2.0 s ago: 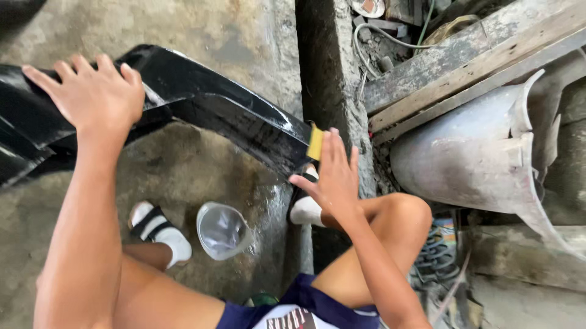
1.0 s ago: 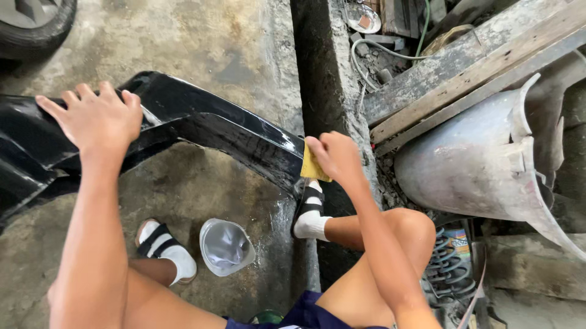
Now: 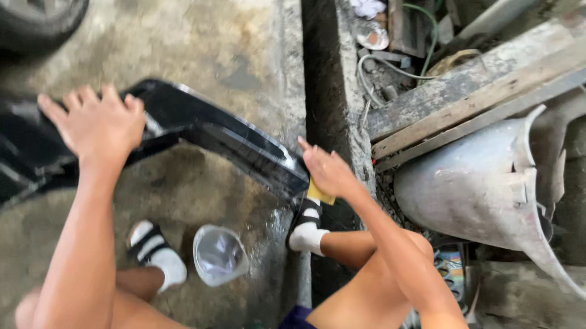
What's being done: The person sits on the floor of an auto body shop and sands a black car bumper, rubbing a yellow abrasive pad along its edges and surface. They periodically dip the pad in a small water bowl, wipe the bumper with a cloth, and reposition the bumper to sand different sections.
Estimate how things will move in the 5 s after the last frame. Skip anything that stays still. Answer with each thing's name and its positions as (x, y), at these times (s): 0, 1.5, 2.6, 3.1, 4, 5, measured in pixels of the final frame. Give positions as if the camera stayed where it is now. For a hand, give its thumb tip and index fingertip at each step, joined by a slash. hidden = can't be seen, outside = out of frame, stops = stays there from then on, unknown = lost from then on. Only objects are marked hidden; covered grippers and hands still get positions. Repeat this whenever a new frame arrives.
black car bumper: (159, 132) (158, 121) (171, 130) (170, 123) (175, 123) (154, 125)
yellow and black abrasive pad: (320, 191) (296, 165) hidden (234, 225) (303, 159) (312, 154)
left hand: (126, 103)/(103, 101) (125, 87)/(103, 86) (139, 94)/(122, 93) (128, 96)/(113, 92) (156, 89)/(136, 77) (284, 133)/(272, 134)
right hand: (304, 154)/(300, 137) (282, 146)/(297, 148) (203, 279)/(209, 268) (228, 222)/(232, 228) (292, 185)/(307, 152) (307, 177)/(313, 152)

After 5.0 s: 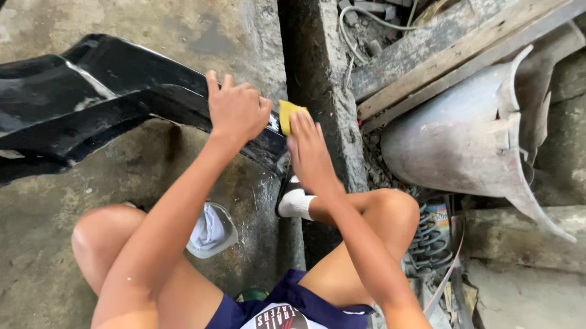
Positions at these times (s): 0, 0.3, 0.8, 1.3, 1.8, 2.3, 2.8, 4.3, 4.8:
black car bumper: (114, 97) (108, 98) (104, 99) (105, 100) (112, 98) (118, 93) (121, 97) (130, 116) (133, 117)
yellow and black abrasive pad: (292, 117) (295, 120) (277, 106) (298, 112) (320, 117) (341, 122) (308, 135) (314, 320) (324, 134)
right hand: (288, 141)/(292, 115) (286, 141)/(289, 117) (274, 140)/(281, 118) (301, 165)/(299, 171) (339, 148)/(347, 132) (341, 123)/(344, 117) (313, 143)/(312, 138) (315, 280)/(317, 280) (337, 137)/(334, 135)

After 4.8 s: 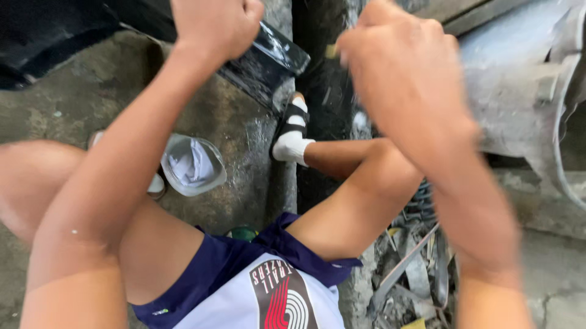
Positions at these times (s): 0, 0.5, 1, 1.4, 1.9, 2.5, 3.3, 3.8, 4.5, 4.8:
black car bumper: (82, 15) outside outside outside outside outside outside outside outside outside
yellow and black abrasive pad: (331, 51) (276, 33) (298, 57) (289, 54) (283, 34) (257, 19) outside (260, 22) (307, 50) (308, 62)
left hand: outside/(237, 10) (259, 4)/(244, 8) (266, 10)/(247, 11) outside outside outside outside outside outside outside
right hand: (349, 57)/(345, 54) (288, 75)/(295, 38) (282, 85)/(291, 47) (273, 81)/(277, 42) (274, 73)/(283, 38) (214, 32)/outside (215, 53)/outside (219, 76)/(244, 3) (299, 84)/(286, 46) (307, 91)/(285, 54)

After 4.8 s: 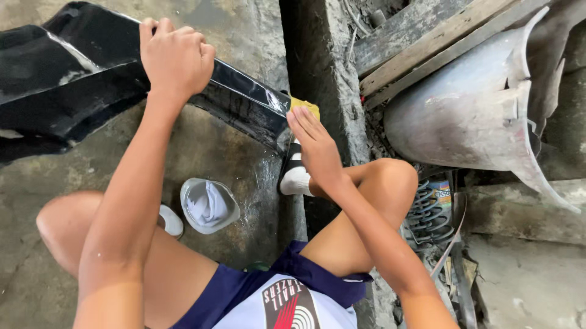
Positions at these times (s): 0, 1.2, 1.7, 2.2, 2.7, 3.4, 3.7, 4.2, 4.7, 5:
black car bumper: (95, 70) (84, 70) (84, 74) (87, 74) (90, 74) (83, 68) (67, 74) (65, 79) (63, 72) (68, 64)
yellow and black abrasive pad: (305, 111) (291, 114) (289, 113) (296, 118) (301, 113) (276, 87) (270, 98) (267, 104) (267, 97) (269, 93)
pale lavender cloth: (207, 204) (207, 204) (207, 204) (207, 204) (207, 204) (207, 204) (207, 204) (206, 207) (186, 192) (206, 114)
left hand: (197, 43)/(193, 46) (185, 52)/(184, 51) (185, 53)/(183, 52) unknown
right hand: (306, 134)/(286, 107) (228, 160)/(256, 100) (234, 164)/(258, 106) (236, 167)/(264, 108) (239, 151)/(260, 100) (289, 83)/(282, 73) (271, 99)/(262, 90) (271, 102)/(262, 93) (270, 95)/(261, 87) (269, 90)/(260, 85)

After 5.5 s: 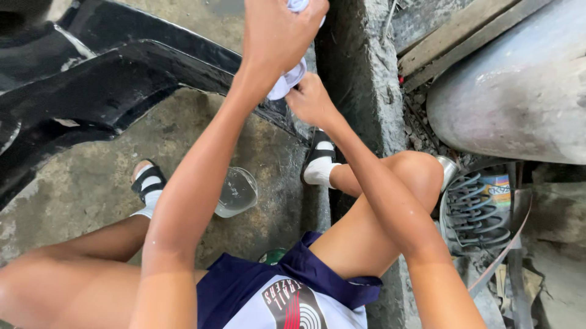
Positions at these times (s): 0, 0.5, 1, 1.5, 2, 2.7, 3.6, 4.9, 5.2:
black car bumper: (93, 56) (96, 55) (94, 53) (97, 52) (100, 51) (93, 58) (92, 65) (124, 77) (127, 76)
yellow and black abrasive pad: (287, 85) (285, 94) (280, 88) hidden hidden (285, 70) (286, 74) (299, 92) (313, 90)
pale lavender cloth: (293, 57) (293, 56) (286, 41) hidden hidden (240, 203) (236, 195) stops
left hand: outside/(300, 6) (338, 1)/outside (317, 21)/(292, 14) unknown
right hand: (283, 88)/(273, 78) (275, 94)/(273, 78) (276, 95)/(280, 78) (265, 95)/(276, 57) (275, 97)/(271, 54) (288, 69)/(286, 78) (304, 64)/(300, 73) (305, 123)/(295, 99) (313, 121)/(300, 101)

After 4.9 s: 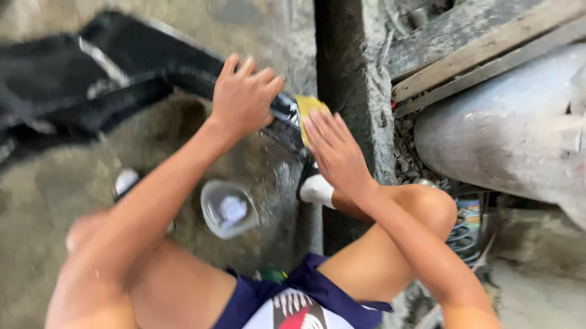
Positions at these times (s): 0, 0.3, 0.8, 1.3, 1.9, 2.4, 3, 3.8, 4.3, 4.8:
black car bumper: (125, 82) (128, 82) (111, 86) (115, 88) (119, 79) (119, 79) (111, 76) (126, 72) (130, 69) (121, 71)
yellow and black abrasive pad: (310, 115) (326, 115) (288, 106) (313, 115) (301, 101) (308, 114) (307, 123) (316, 111) (331, 117) (307, 109)
left hand: (266, 101)/(270, 89) (264, 99)/(268, 88) (255, 99)/(258, 92) (264, 122)/(264, 91) (225, 85)/(227, 63) (223, 88)/(224, 66) (218, 84)/(220, 64) (232, 80)/(229, 56) (231, 78)/(231, 56) (226, 83)/(225, 59)
right hand: (313, 145)/(307, 121) (322, 145)/(313, 125) (311, 148)/(295, 130) (319, 149)/(304, 130) (317, 145)/(307, 124) (307, 145)/(301, 118) (289, 157)/(306, 116) (293, 147)/(320, 108) (294, 148)/(320, 109) (289, 146)/(310, 105)

